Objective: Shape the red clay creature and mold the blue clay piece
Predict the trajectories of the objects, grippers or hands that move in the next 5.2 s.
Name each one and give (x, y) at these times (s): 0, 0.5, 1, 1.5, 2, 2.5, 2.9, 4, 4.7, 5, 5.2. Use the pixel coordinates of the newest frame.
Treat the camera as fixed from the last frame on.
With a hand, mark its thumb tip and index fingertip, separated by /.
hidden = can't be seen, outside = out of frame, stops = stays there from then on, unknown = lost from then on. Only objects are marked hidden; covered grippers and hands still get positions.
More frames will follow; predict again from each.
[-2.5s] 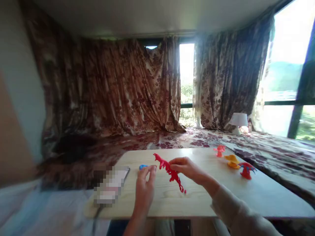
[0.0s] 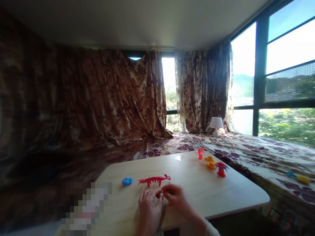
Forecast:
left hand: (160, 195)/(163, 192) (163, 196)/(164, 196) (160, 195)/(162, 195) (160, 197)/(163, 196) (159, 197)/(163, 195) (159, 194)/(163, 200) (158, 193)/(161, 202) (158, 193)/(164, 202) (160, 198)/(162, 202) (161, 198)/(162, 200) (161, 197)/(164, 198)
right hand: (160, 190)/(160, 193) (161, 188)/(164, 200) (162, 192)/(161, 198) (162, 193)/(163, 198) (159, 196)/(161, 197) (160, 196)/(161, 200) (161, 197)/(161, 201) (160, 194)/(162, 201) (160, 193)/(164, 201) (162, 194)/(165, 202) (163, 193)/(166, 203)

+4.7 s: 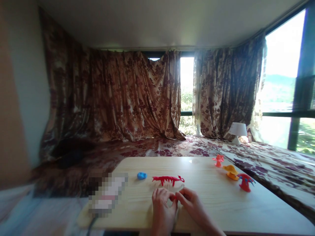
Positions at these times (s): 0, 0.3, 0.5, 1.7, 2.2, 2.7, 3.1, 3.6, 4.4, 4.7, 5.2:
red clay creature: (168, 179) (168, 179) (168, 179) (166, 177) (172, 180) (173, 182) (169, 182) (175, 185) stops
small red clay bit: (175, 196) (175, 197) (175, 196) (147, 189) (144, 186) (151, 187) (151, 187) (151, 187) (151, 187) (151, 187) hidden
left hand: (174, 198)/(177, 202) (175, 198)/(177, 201) (175, 197)/(178, 199) (146, 191)/(151, 185) (144, 186)/(148, 185) (149, 176)/(151, 177) (153, 169)/(159, 170) (161, 173)/(162, 175) (162, 174)/(163, 177) (159, 172)/(161, 173) (163, 173)/(163, 169)
right hand: (175, 192)/(177, 202) (176, 194)/(179, 203) (177, 193)/(180, 204) (169, 176)/(165, 177) (170, 177)/(169, 179) (172, 178)/(170, 180) (169, 179)/(166, 182) (171, 174)/(171, 187) (171, 175)/(172, 186) stops

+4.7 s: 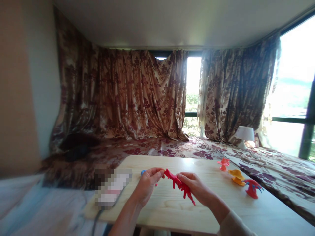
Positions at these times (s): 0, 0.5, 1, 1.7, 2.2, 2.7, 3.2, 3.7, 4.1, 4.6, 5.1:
red clay creature: (179, 184) (180, 184) (179, 184) (173, 176) (173, 178) (171, 178) stops
right hand: (176, 175)/(178, 186) (177, 174)/(177, 184) (176, 174)/(177, 186) (174, 172)/(171, 177) (173, 173)/(171, 178) (174, 173)/(171, 178) (173, 174)/(170, 179) stops

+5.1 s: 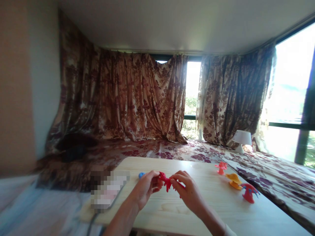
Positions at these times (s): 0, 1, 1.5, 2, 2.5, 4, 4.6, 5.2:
red clay creature: (168, 182) (170, 184) (172, 191) (169, 178) (171, 200) (169, 184) (167, 187) (173, 195)
left hand: (161, 174)/(164, 177) (157, 171)/(162, 176) (161, 172)/(163, 174) (167, 174)/(166, 170) (169, 183)/(172, 179) (167, 184)/(172, 179) (172, 185)/(174, 185) (170, 179)/(168, 175)
right hand: (171, 179)/(168, 183) (172, 179)/(168, 184) (169, 179)/(167, 188) (172, 177)/(167, 178) (173, 178)/(166, 166) (174, 182)/(169, 181) (177, 182)/(172, 185) (170, 185)/(170, 183)

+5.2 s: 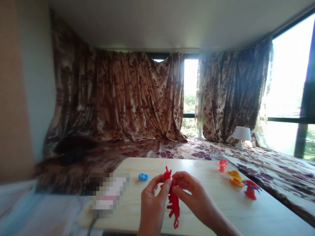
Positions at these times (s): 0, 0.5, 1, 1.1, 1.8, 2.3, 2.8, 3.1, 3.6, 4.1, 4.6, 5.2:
red clay creature: (173, 197) (178, 196) (179, 199) (179, 197) (176, 187) (177, 189) (174, 191) (174, 193) (174, 193) (177, 184) (175, 189) (179, 189)
left hand: (170, 180)/(168, 175) (161, 180)/(164, 171) (164, 180)/(168, 175) (164, 180)/(168, 178) (160, 184)/(160, 175) (164, 184)/(167, 181) (164, 186)/(167, 188) (164, 188)/(167, 191) (165, 186)/(166, 188) (154, 185)/(155, 188) (152, 187)/(153, 189) (154, 189)/(154, 190)
right hand: (169, 186)/(170, 183) (173, 190)/(175, 188) (173, 193)/(174, 193) (173, 194)/(174, 193) (177, 189)/(174, 187) (178, 190)/(173, 191) (175, 193)/(170, 194) (174, 193)/(170, 195) (175, 194)/(171, 195) (178, 185)/(173, 185) (177, 189)/(174, 189) (190, 190)/(186, 189)

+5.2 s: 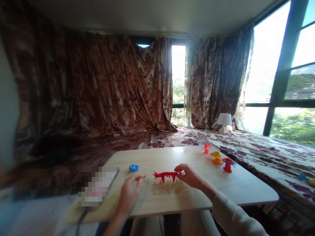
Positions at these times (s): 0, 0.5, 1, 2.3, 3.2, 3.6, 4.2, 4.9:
red clay creature: (168, 174) (164, 168) (157, 168) (151, 174) (151, 174) (150, 175) (159, 177) (156, 177)
small red clay bit: (144, 177) (154, 183) (150, 171) hidden hidden hidden hidden hidden
left hand: (143, 178)/(144, 178) (155, 181)/(155, 183) (153, 174)/(153, 171) (148, 174)/(149, 174) (152, 177)/(153, 176) (151, 176)/(152, 175) (135, 186)/(135, 184) (139, 190)/(139, 188)
right hand: (178, 174)/(174, 173) (171, 170)/(167, 171) (166, 172)/(163, 173) (158, 178)/(155, 179) (158, 178)/(156, 181) (157, 180)/(155, 182) (167, 174)/(163, 177) (161, 174)/(158, 176)

